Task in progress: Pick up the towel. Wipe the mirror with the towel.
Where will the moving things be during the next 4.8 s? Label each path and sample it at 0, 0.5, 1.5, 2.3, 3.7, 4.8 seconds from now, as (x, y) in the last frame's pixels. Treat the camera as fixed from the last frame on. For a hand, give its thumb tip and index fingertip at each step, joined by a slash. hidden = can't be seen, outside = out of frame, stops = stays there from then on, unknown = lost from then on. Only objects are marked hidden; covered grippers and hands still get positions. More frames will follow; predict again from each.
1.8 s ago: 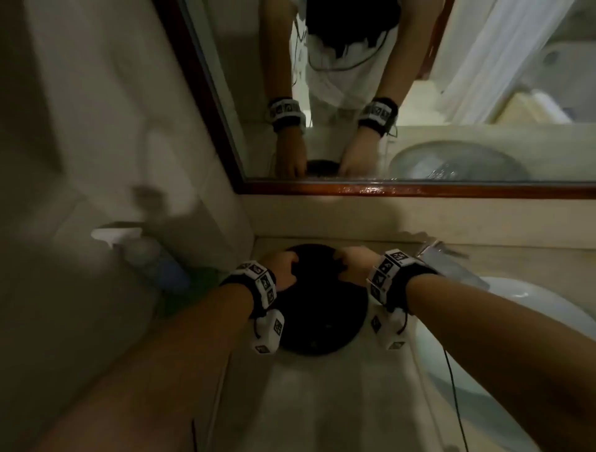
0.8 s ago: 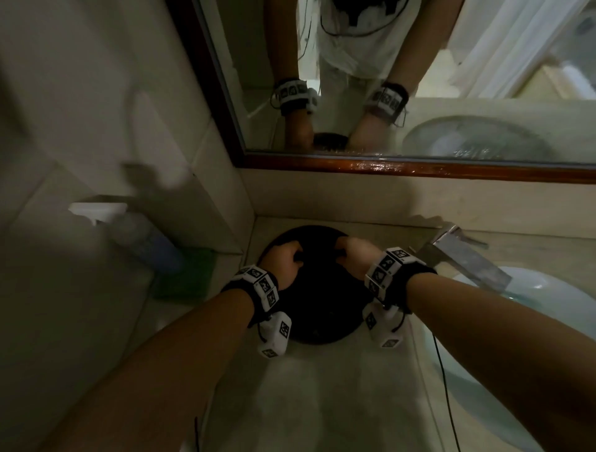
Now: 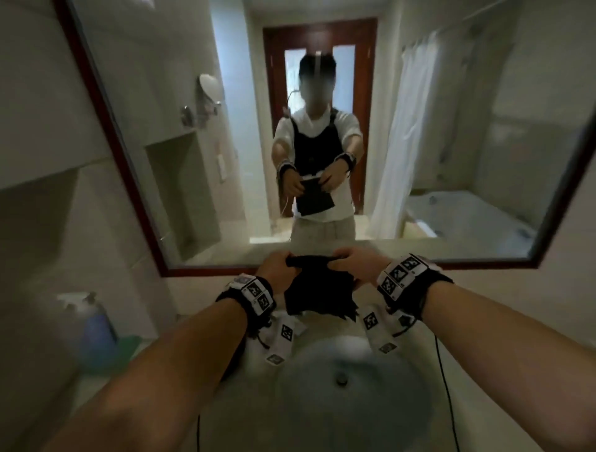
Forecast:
black folded towel: (320, 286) (500, 212) (588, 86) (531, 65) (543, 23) (528, 11)
left hand: (299, 267)/(297, 269) (489, 183)/(467, 165) (578, 79)/(594, 64) (508, 55)/(509, 56) (486, 40)/outside (469, 40)/outside
right hand: (329, 264)/(328, 264) (516, 183)/(512, 186) outside (505, 92)/(511, 57) (504, 53)/(517, 6) (489, 48)/outside

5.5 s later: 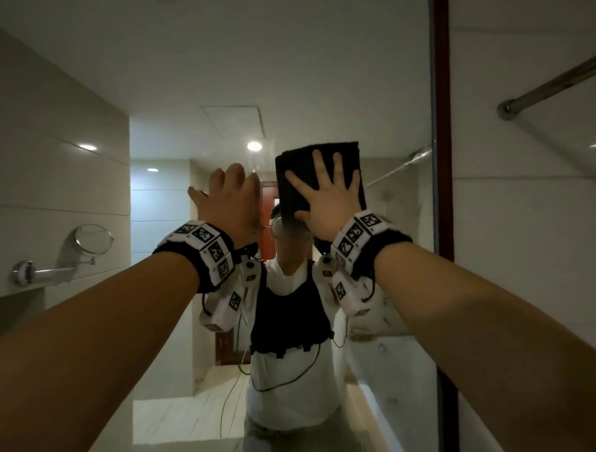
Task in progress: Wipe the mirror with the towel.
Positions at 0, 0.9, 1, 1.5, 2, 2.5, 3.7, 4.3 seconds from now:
black folded towel: (320, 184) (402, 206) (401, 206) (401, 204) (398, 161) (340, 133) (320, 151) (324, 188)
left hand: (262, 232)/(255, 181) (265, 211)/(254, 182) (267, 210)/(254, 181) (268, 211)/(259, 178) (268, 216)/(261, 172) (268, 214)/(260, 173) (268, 214)/(260, 175) (270, 220)/(264, 184)
right hand: (295, 214)/(289, 169) (385, 213)/(389, 178) (386, 214)/(390, 177) (375, 217)/(389, 174) (372, 171)/(389, 131) (316, 149)/(316, 105) (302, 173)/(290, 131) (307, 222)/(289, 176)

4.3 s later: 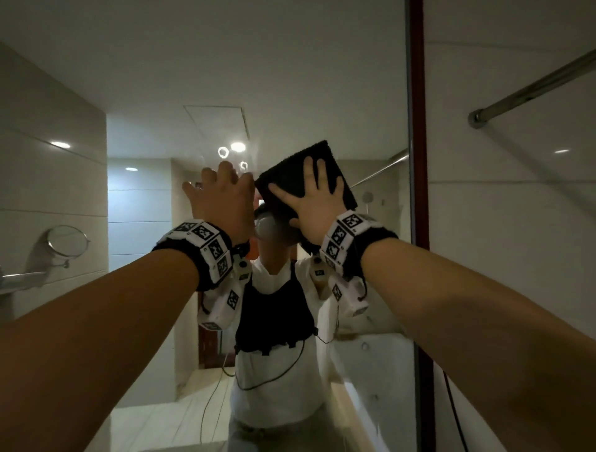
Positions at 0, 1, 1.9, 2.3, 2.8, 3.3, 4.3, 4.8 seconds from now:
black folded towel: (306, 191) (375, 177) (378, 269) (375, 201) (361, 250) (355, 283) (332, 299) (344, 208)
left hand: (253, 222)/(246, 187) (253, 254)/(257, 206) (256, 253)/(257, 206) (252, 252)/(257, 207) (252, 253)/(255, 209) (242, 282)/(251, 236) (245, 284)/(253, 236) (248, 282)/(254, 233)
right hand: (289, 224)/(272, 179) (350, 194)/(353, 152) (354, 282)/(356, 242) (349, 214)/(355, 173) (336, 267)/(337, 223) (331, 302)/(329, 258) (313, 333)/(305, 284) (318, 227)/(319, 183)

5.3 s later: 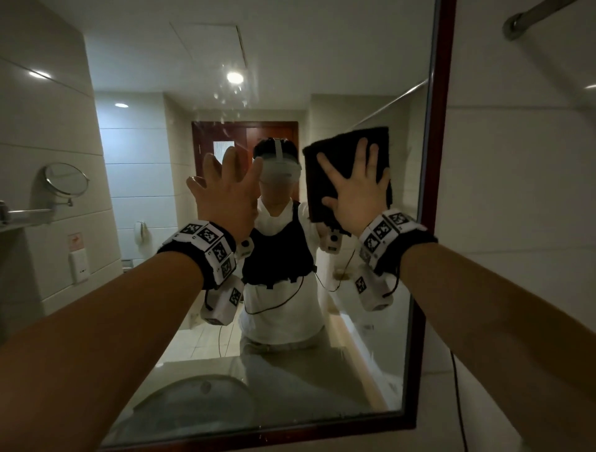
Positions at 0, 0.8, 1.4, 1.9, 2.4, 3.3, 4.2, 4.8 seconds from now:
black folded towel: (348, 177) (343, 163) (339, 238) (356, 204) (363, 236) (355, 260) (351, 270) (381, 230)
left hand: (250, 213)/(255, 163) (255, 239)/(265, 188) (253, 245)/(263, 192) (253, 243)/(261, 191) (254, 240)/(262, 189) (254, 241)/(262, 189) (249, 243)/(263, 191) (274, 279)/(273, 232)
right hand: (323, 198)/(322, 151) (318, 186)/(316, 137) (318, 269)/(316, 224) (332, 224)/(334, 179) (339, 261)/(342, 216) (340, 280)/(344, 243) (337, 292)/(340, 252) (361, 250)/(369, 208)

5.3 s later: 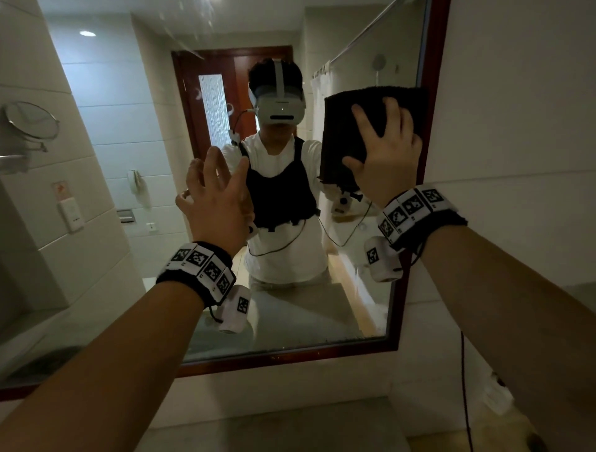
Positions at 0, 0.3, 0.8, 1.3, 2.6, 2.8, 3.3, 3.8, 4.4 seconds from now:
black folded towel: (372, 137) (368, 181) (373, 145) (367, 166) (321, 236) (334, 262) (348, 183) (344, 222) (363, 210)
right hand: (347, 161)/(360, 110) (347, 202)/(360, 157) (349, 165)/(361, 116) (341, 186)/(352, 139) (310, 262)/(306, 225) (325, 284)/(319, 251) (328, 205)/(336, 160) (328, 243)/(330, 206) (343, 230)/(350, 189)

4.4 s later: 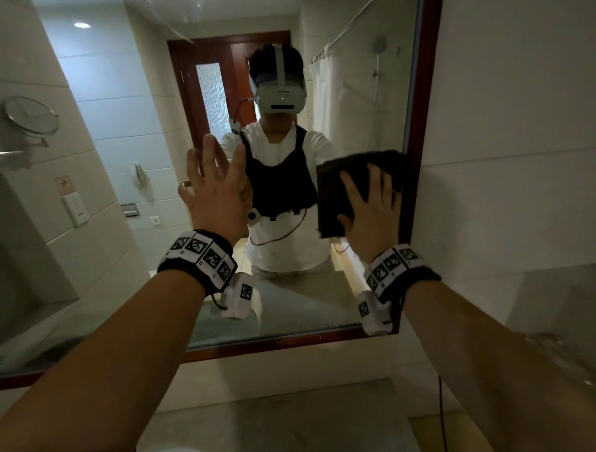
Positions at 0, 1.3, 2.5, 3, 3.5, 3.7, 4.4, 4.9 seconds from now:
black folded towel: (361, 194) (361, 222) (363, 192) (362, 270) (364, 200) (362, 211) (362, 274) (345, 245)
left hand: (243, 200)/(237, 148) (256, 239)/(244, 194) (264, 255)/(250, 222) (267, 248)/(249, 222) (264, 258)/(250, 222) (265, 258)/(250, 222) (263, 257)/(250, 230) (265, 288)/(252, 256)
right hand: (341, 215)/(348, 173) (342, 240)/(352, 204) (350, 203)/(357, 176) (354, 279)/(357, 263) (348, 211)/(359, 185) (348, 223)/(358, 197) (356, 283)/(360, 265) (337, 251)/(344, 231)

